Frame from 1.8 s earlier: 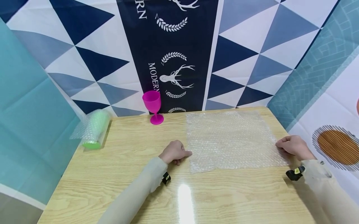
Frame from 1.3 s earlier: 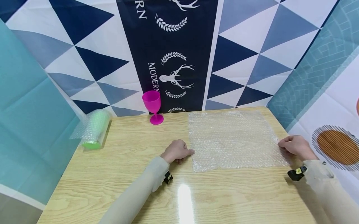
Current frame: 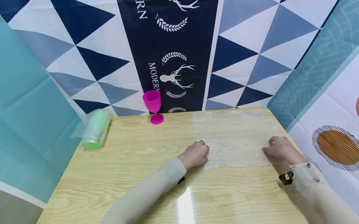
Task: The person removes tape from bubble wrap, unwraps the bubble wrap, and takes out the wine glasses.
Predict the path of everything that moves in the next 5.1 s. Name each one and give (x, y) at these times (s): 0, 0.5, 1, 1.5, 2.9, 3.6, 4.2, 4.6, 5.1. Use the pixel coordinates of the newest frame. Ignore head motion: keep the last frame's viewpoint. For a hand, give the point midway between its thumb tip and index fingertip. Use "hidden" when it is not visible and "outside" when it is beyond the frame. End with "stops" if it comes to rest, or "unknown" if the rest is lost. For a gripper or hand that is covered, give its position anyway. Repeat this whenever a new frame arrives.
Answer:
left hand: (212, 158) (218, 155) (219, 155) (219, 153) (218, 148) (193, 144) (171, 145) (162, 147) (154, 150)
right hand: (274, 146) (279, 144) (279, 141) (278, 141) (272, 135) (250, 140) (231, 144) (222, 149) (216, 149)

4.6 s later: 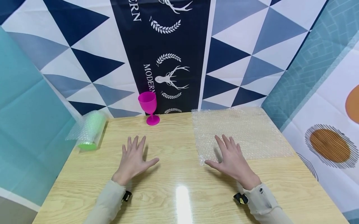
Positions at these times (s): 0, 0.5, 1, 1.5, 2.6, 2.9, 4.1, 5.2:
green plastic wine glass: (92, 131) (92, 131) (92, 131) (92, 131) (91, 130) (94, 131) (120, 143) (158, 156)
clear bubble wrap sheet: (89, 129) (89, 129) (89, 129) (89, 129) (91, 127) (93, 129) (120, 142) (158, 154)
left hand: (158, 148) (150, 150) (129, 147) (109, 137) (97, 136) (100, 137) (130, 147) (168, 162)
right hand: (217, 149) (211, 149) (203, 150) (196, 150) unknown

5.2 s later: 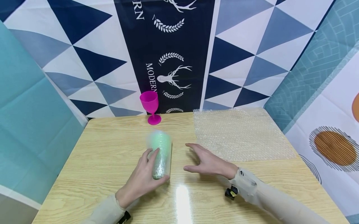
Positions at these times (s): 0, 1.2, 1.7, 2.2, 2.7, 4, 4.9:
green plastic wine glass: (160, 156) (176, 160) (177, 162) (177, 163) (176, 165) (175, 171) (177, 171)
clear bubble wrap sheet: (160, 155) (174, 159) (175, 161) (176, 163) (176, 165) (177, 171) (180, 171)
left hand: (170, 162) (184, 168) (169, 154) (163, 153) (170, 156) (176, 159) (188, 159)
right hand: (191, 155) (187, 154) (190, 156) (190, 158) (190, 162) (191, 146) (191, 144)

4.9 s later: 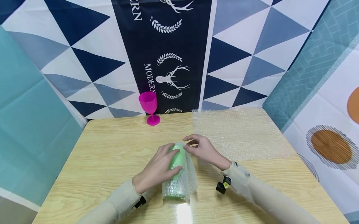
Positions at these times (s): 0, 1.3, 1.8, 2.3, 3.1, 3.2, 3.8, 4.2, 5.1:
right hand: (189, 144) (196, 145) (194, 142) (184, 141) (187, 143) (187, 142) (190, 138) (196, 138) (185, 137)

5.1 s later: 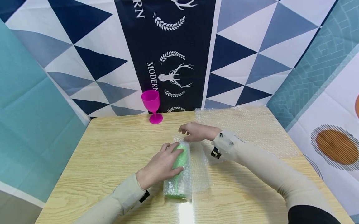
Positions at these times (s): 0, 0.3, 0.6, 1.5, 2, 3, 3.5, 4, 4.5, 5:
green plastic wine glass: (177, 170) (178, 170) (177, 170) (176, 171) (173, 171) (171, 171) (169, 170) stops
left hand: (189, 160) (189, 160) (189, 160) (189, 160) (187, 160) (180, 156) (174, 155) (179, 149) (182, 147) (176, 148)
right hand: (188, 136) (188, 137) (192, 140) (197, 137) (200, 135) (202, 136) (202, 137) (204, 136) (205, 136) (209, 136)

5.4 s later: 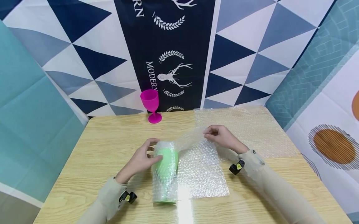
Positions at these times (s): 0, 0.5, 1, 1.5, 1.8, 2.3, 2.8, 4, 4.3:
clear bubble wrap sheet: (188, 167) (189, 167) (188, 168) (186, 168) (184, 169) (181, 168) stops
left hand: (167, 148) (161, 151) (154, 146) (156, 147) (155, 149) (151, 150) (142, 147) (139, 149) (139, 146)
right hand: (210, 136) (213, 135) (215, 136) (215, 137) (217, 137) (218, 137) (220, 137) (222, 141) (223, 139)

